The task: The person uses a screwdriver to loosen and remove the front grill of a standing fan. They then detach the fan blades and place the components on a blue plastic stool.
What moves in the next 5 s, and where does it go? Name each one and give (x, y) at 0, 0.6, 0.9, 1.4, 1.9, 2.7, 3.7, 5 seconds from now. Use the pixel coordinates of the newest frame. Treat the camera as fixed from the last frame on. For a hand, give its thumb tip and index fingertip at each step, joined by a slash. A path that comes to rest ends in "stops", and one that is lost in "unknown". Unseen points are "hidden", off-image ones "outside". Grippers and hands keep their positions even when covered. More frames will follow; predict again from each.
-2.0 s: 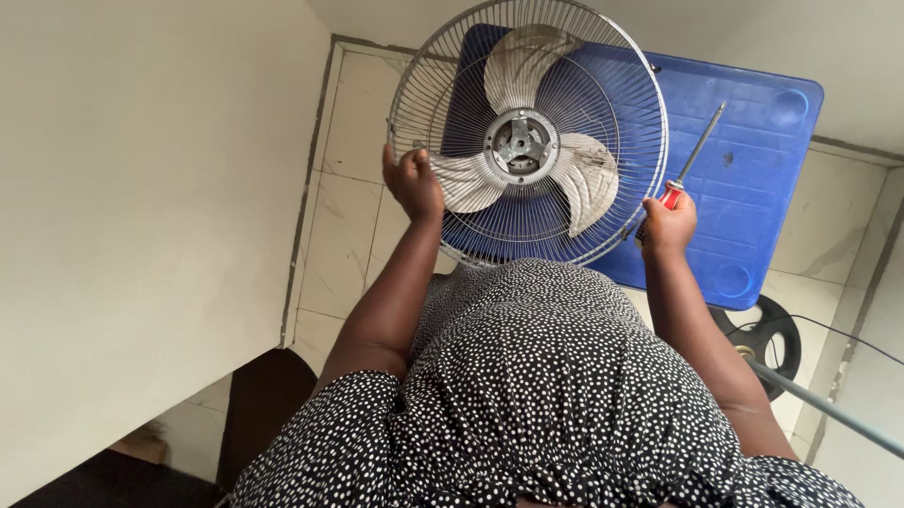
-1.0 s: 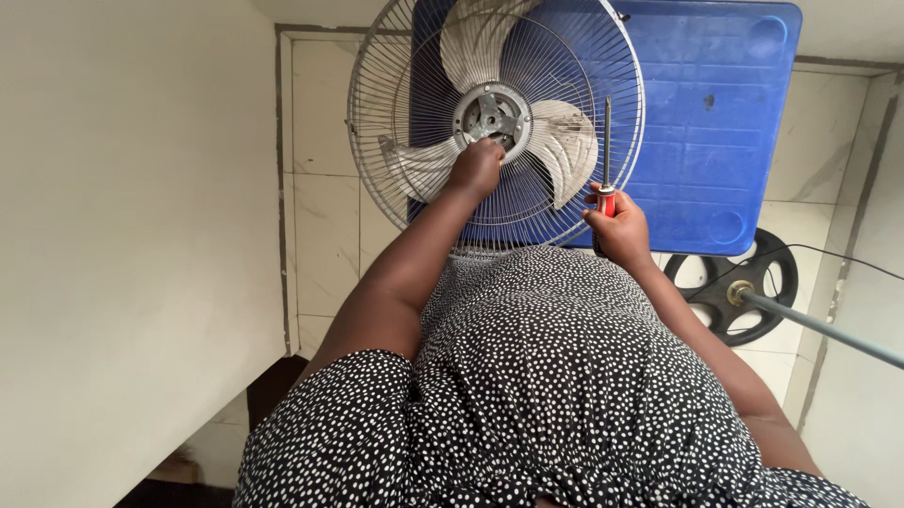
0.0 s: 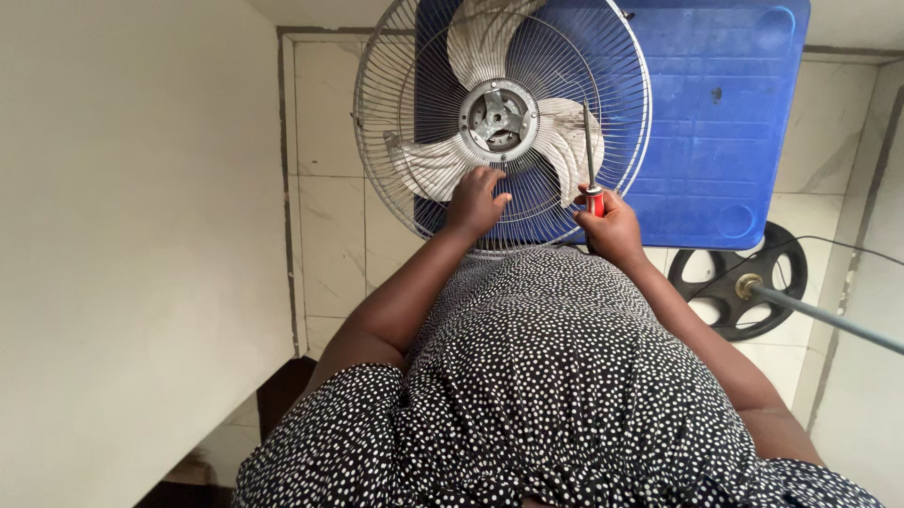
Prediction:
red-handled screwdriver: (593, 189) (604, 217) (636, 226) (714, 304) (788, 387) (778, 360) (643, 123) (621, 108)
left hand: (509, 197)/(500, 174) (549, 214)/(545, 181) (567, 223)/(567, 192) (655, 272)/(659, 243) (710, 337)/(713, 309) (729, 333)/(729, 308) (606, 179)/(587, 141) (589, 200)/(578, 159)
right hand: (576, 213)/(581, 189) (580, 240)/(587, 215) (602, 247)/(612, 221) (669, 316)/(678, 295) (728, 384)/(740, 365) (724, 365)/(732, 346) (615, 156)/(643, 116) (594, 157)/(627, 105)

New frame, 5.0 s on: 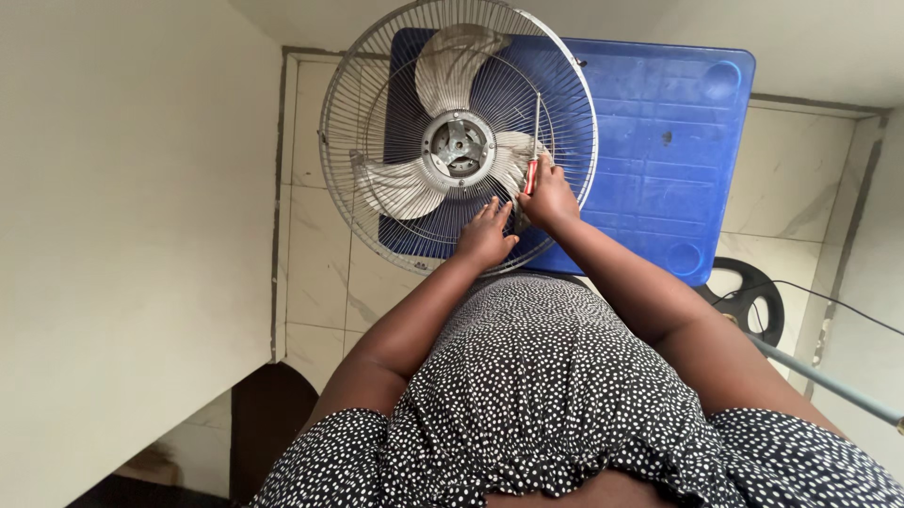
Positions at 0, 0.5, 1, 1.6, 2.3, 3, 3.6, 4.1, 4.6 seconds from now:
left hand: (516, 240)/(507, 201) (520, 242)/(515, 198) (527, 234)/(524, 185) (644, 343)/(662, 286) (725, 471)/(757, 421) (664, 341)/(670, 286) (645, 277)/(656, 221) (707, 351)/(731, 295) (734, 401)/(761, 349)
right hand: (519, 199)/(548, 153) (523, 220)/(547, 172) (527, 231)/(573, 186) (665, 393)/(712, 394) outside (711, 412)/(740, 395) (706, 348)/(739, 334) (724, 395)/(763, 388) (754, 452)/(785, 449)

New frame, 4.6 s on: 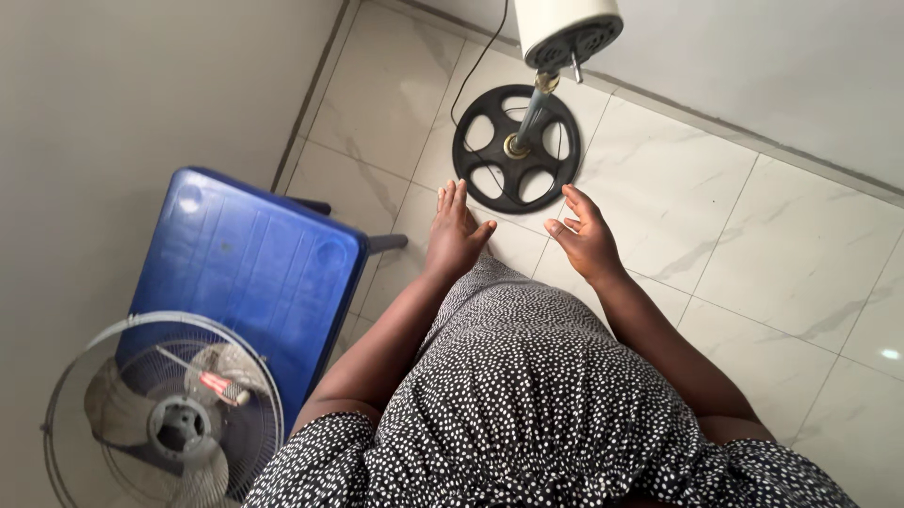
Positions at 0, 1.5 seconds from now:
left hand: (494, 223)/(458, 179) (572, 108)/(596, 108)
right hand: (548, 224)/(568, 188) (637, 131)/(620, 132)

